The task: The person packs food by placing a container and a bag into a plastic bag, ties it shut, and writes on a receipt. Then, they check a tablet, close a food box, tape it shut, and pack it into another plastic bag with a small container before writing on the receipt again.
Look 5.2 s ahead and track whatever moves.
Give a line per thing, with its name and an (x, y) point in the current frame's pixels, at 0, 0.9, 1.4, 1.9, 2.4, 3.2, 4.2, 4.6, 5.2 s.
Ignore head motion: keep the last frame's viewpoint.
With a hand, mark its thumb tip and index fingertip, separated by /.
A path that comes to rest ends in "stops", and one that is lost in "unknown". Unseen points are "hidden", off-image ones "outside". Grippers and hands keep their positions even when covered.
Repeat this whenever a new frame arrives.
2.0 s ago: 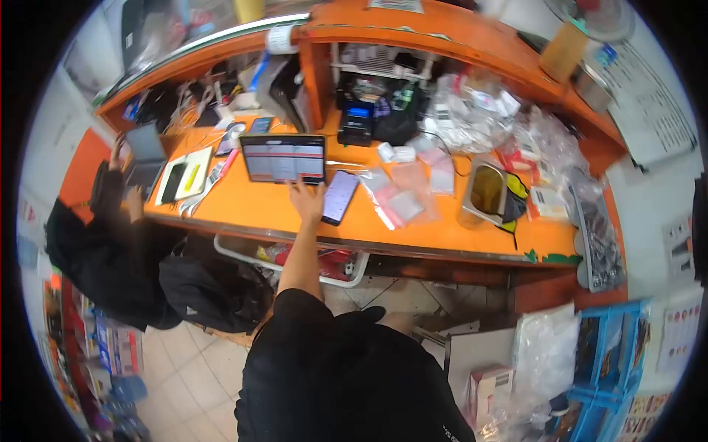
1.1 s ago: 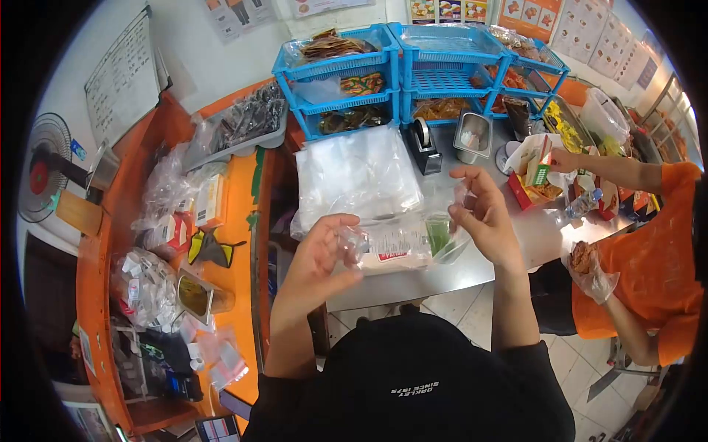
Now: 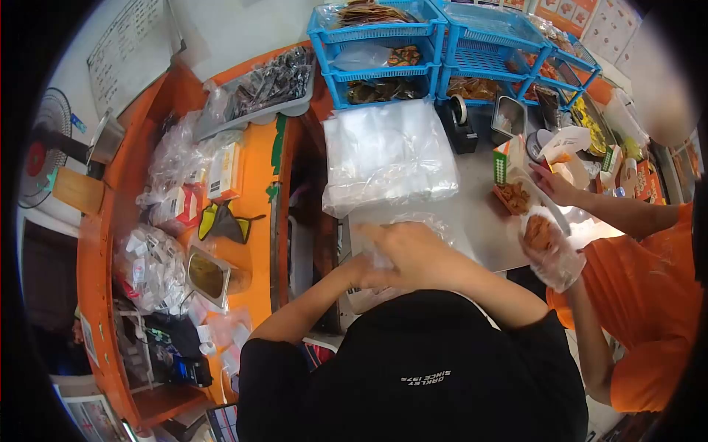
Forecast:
white and red food box: (371, 294) (379, 279) (385, 231) (418, 198) (389, 258) (408, 262) stops
small bag of green sauce: hidden hidden (406, 164) (413, 193) (419, 217) (457, 226) stops
clear plastic carrier bag: (393, 249) (378, 237) (373, 198) (387, 204) (383, 242) (412, 246) (419, 253) (412, 255) (420, 251)
left hand: (393, 269)/(398, 256) (412, 255)/(419, 245) (370, 165)/(379, 170) (360, 186)/(368, 191) (388, 246)/(381, 240) (403, 255)/(401, 241) (413, 250)/(410, 242) (407, 245)/(404, 235) (408, 246)/(411, 234)
right hand: (366, 266)/(369, 237) (332, 203)/(344, 204) (429, 234)/(440, 205) (414, 215)/(404, 185) (505, 93)/(508, 97) (511, 105)/(514, 107) (528, 98)/(529, 96) (431, 195)/(431, 194) (423, 237)/(419, 232)

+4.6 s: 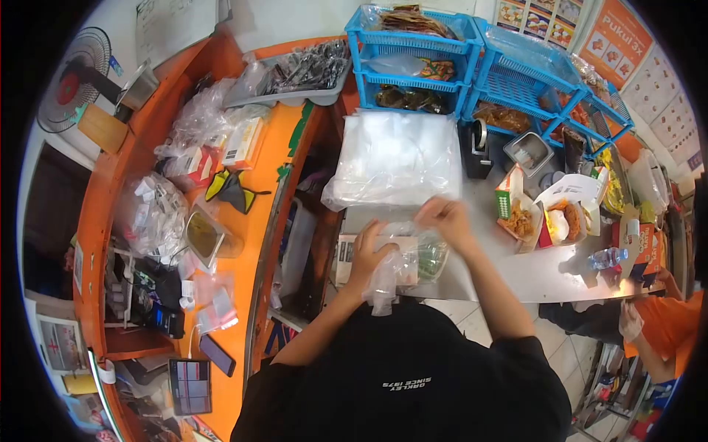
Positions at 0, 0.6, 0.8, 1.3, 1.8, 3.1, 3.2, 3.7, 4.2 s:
clear plastic carrier bag: (393, 263) (401, 260) (408, 260) (402, 245) (403, 247) (404, 249) (401, 245) (386, 217) (386, 217)
paper receipt: hidden hidden hidden hidden hidden (415, 244) (431, 245) (502, 251) (466, 267)
left hand: (392, 252)/(391, 242) (392, 254)/(398, 243) (393, 253)/(403, 239) (402, 241)/(404, 237) (402, 243)/(402, 239) (400, 243)/(403, 242) (397, 234)/(399, 234) (449, 251)/(451, 220) (465, 255)/(460, 229)
right hand: (426, 210)/(426, 209) (410, 249)/(407, 243) (411, 251)/(407, 243) (399, 268)/(403, 255) (406, 255)/(407, 252) (420, 261)/(419, 260) (427, 256)/(426, 257) (496, 258)/(500, 254) (516, 234)/(518, 227)

